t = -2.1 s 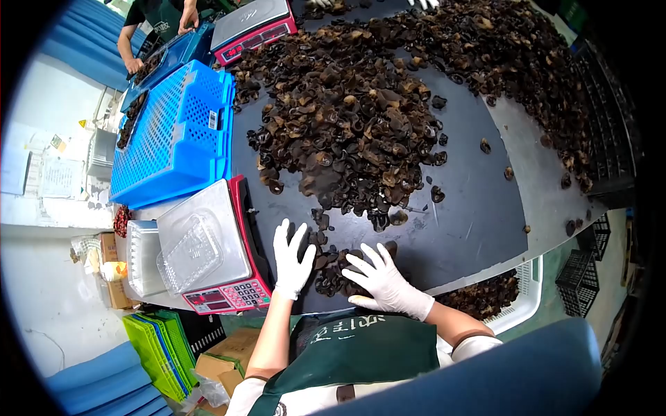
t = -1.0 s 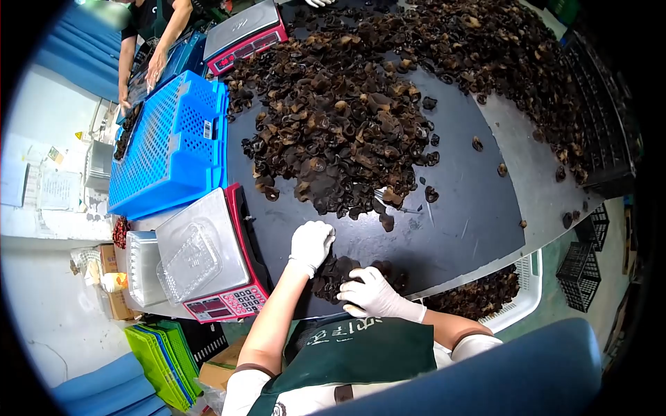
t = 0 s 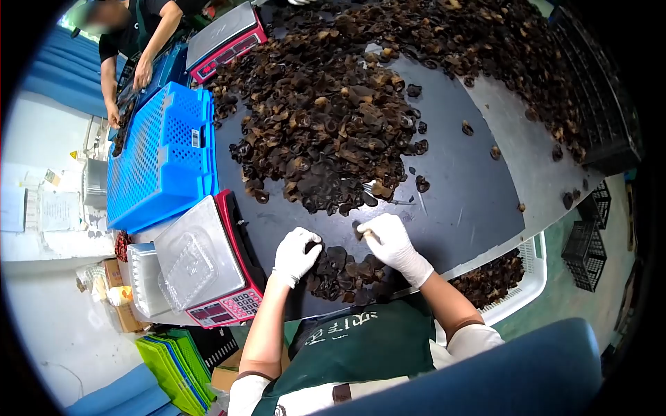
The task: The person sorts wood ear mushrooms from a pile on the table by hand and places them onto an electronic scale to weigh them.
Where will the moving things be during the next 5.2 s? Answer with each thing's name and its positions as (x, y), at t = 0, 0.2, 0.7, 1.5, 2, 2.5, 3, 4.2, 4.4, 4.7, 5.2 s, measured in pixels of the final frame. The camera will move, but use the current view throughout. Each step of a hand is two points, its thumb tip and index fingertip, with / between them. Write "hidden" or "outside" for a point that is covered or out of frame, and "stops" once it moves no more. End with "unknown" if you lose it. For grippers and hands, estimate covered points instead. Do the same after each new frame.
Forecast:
handful of wood ear mushrooms: (347, 277) (347, 277) (347, 281) (329, 285) (190, 286) (180, 280) (186, 274) stops
left hand: (319, 248)/(317, 243) (314, 236)/(310, 223) (330, 300)/(332, 274) (332, 297)/(327, 279) (188, 291)/(176, 284) (178, 298)/(159, 282) (208, 318)/(200, 309) (351, 305)/(351, 296) (346, 285)/(344, 284) (345, 222)/(340, 199) (340, 233)/(338, 222)
right hand: (369, 235)/(365, 231) (364, 247)/(361, 245) (377, 305)/(365, 269) (335, 295)/(319, 281) (182, 297)/(167, 280) (169, 278)/(161, 257) (290, 286)/(283, 258) (343, 229)/(346, 214) (348, 235)/(351, 225) (342, 210)/(341, 187) (401, 216)/(402, 201)

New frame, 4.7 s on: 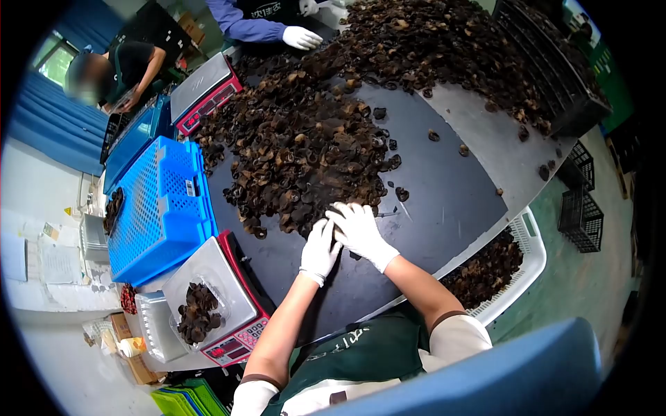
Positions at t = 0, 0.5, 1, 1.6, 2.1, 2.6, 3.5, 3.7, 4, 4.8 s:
clear plastic tray: (200, 311) (200, 311) (200, 311) (200, 311) (200, 311) (202, 310) (224, 291) stops
handful of wood ear mushrooms: (198, 313) (198, 313) (198, 313) (198, 313) (196, 319) (194, 318) (213, 304) (213, 305) (203, 313) (198, 321)
left hand: (339, 241)/(331, 221) (336, 251)/(333, 241) (364, 275)/(364, 268) (300, 326)/(298, 319) (174, 321)/(173, 315) (164, 338)/(156, 329) (211, 328)/(184, 306) unknown
right hand: (335, 230)/(330, 210) (388, 224)/(386, 211) (398, 201)/(400, 191) (338, 220)/(337, 214) (184, 326)/(173, 319) (201, 318)/(177, 300) (211, 308)/(194, 294) (208, 299)/(198, 296) (223, 251)/(210, 239) (257, 216)/(247, 202)

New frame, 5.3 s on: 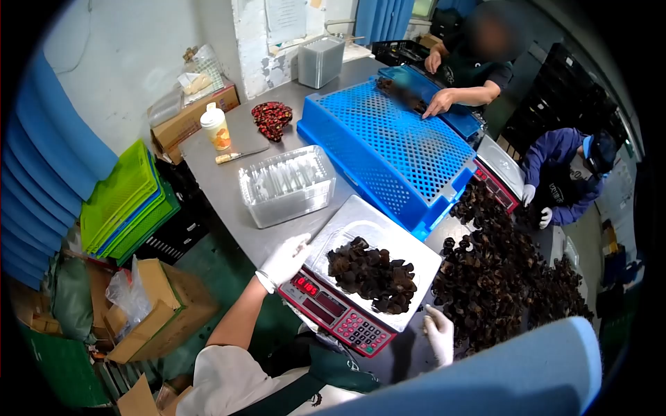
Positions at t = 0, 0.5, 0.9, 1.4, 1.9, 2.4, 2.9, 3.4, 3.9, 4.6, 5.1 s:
clear plastic tray: (371, 270) (381, 240) (389, 180) (407, 114) stops
clear plastic tray: hidden (285, 180) (285, 180) (287, 180) (285, 183) (349, 206) (377, 268) stops
handful of wood ear mushrooms: (371, 275) (384, 235) (391, 174) (408, 113) stops
single dark wood ear mushroom: hidden hidden hidden (417, 308) (417, 308) (419, 301) (422, 293) (420, 267) stops
left hand: (309, 249)/(308, 239) (333, 228)/(336, 217) (346, 175)/(344, 165) (342, 185)/(345, 171) (275, 187)/(275, 185) (343, 224)/(345, 224) (369, 305)/(379, 307) (389, 331)/(408, 324) (425, 349)/(437, 332) (476, 336)/(487, 324) (450, 342)/(465, 331)
right hand: (425, 318)/(426, 308) (427, 267)/(429, 255) (436, 215)/(437, 205) (452, 280)/(450, 272) (421, 353)/(418, 347) (419, 320)/(428, 308) (430, 302)/(438, 293) (433, 378)/(451, 376) (392, 370)/(412, 356) (481, 364)/(490, 360) (469, 355)/(482, 347)

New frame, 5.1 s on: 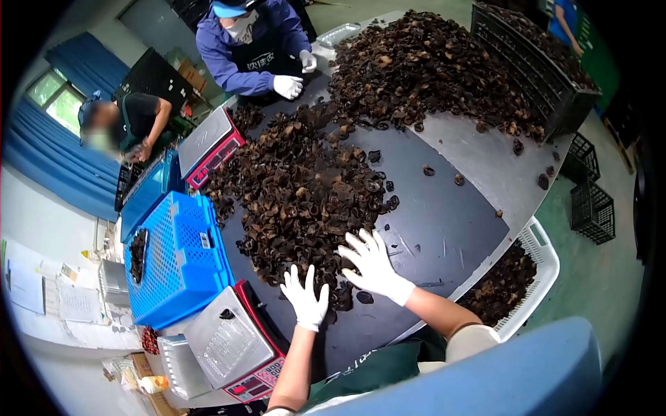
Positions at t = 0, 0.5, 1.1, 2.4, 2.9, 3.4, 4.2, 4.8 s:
handful of wood ear mushrooms: (335, 289) (321, 308) (298, 312) (298, 312) (339, 309) (316, 305) stops
left hand: (326, 287)/(315, 269) (324, 320)/(307, 303) (304, 306)/(303, 298) (332, 317)/(332, 310) (337, 279)/(335, 277) (338, 272)/(336, 264) (362, 322)/(357, 312) (383, 313)/(385, 298)
right hand: (345, 273)/(342, 252) (357, 292)/(355, 267) (369, 285)/(364, 278) (419, 314)/(422, 306) (367, 302)/(364, 293) (352, 284)/(351, 281) (376, 303)/(374, 293) (485, 229)/(498, 198)

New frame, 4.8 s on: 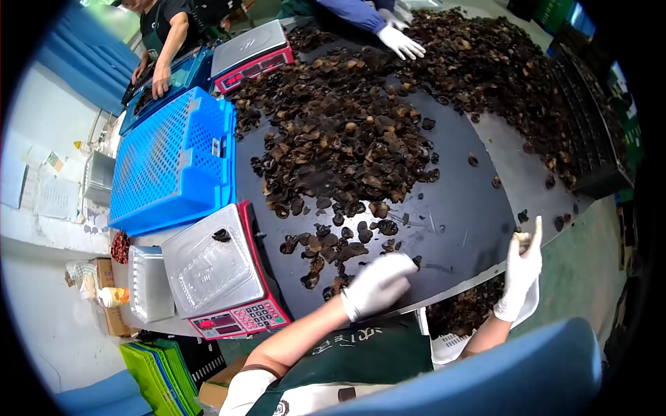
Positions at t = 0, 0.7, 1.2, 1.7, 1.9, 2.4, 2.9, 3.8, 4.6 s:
handful of wood ear mushrooms: (331, 253) (331, 262) (343, 293) (352, 295) (347, 294) (347, 293) (359, 290) (349, 297) (346, 302)
left hand: (405, 282)/(413, 267) (304, 244)/(293, 228) (336, 318)/(338, 304) (323, 327)/(317, 286) (322, 318)/(312, 275) (324, 322)/(310, 275) (330, 301)/(327, 292) (334, 285)/(333, 274) (333, 289)/(335, 270)
right hand: (518, 238)/(540, 215) (345, 303)/(339, 287) (352, 314)/(346, 302) (383, 321)/(381, 283) (369, 318)/(370, 275) (379, 281)/(381, 269) (428, 298)/(432, 281) (391, 277)/(392, 268) (369, 321)/(369, 298)

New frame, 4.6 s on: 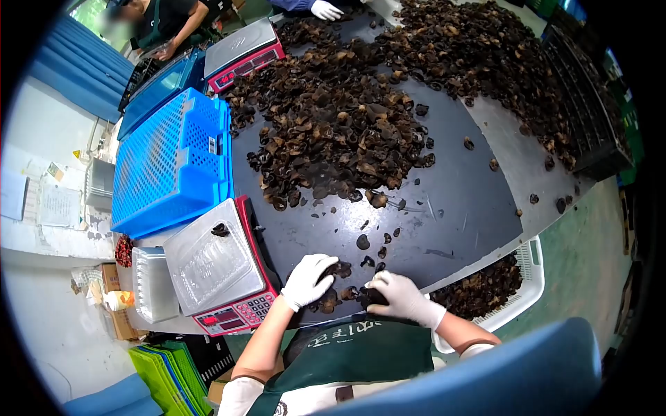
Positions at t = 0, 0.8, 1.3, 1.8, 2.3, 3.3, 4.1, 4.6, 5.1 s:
handful of wood ear mushrooms: (347, 291) (264, 272) (203, 270) (209, 273) (209, 273) (209, 273) (209, 273) (209, 273) (198, 275)
left hand: (333, 278)/(334, 259) (256, 284)/(252, 263) (195, 287)/(180, 264) (247, 306)/(242, 285) (337, 313)/(347, 290) (366, 244)/(365, 235) (376, 212)/(377, 200) (331, 273)/(327, 257) (172, 280)/(169, 276)
right hand: (371, 309)/(369, 286) (269, 275)/(255, 261) (208, 276)/(193, 252) (313, 317)/(296, 299) (358, 266)/(357, 260) (384, 286)/(385, 284) (380, 284)/(379, 279) (377, 255)/(375, 249) (198, 282)/(195, 277)

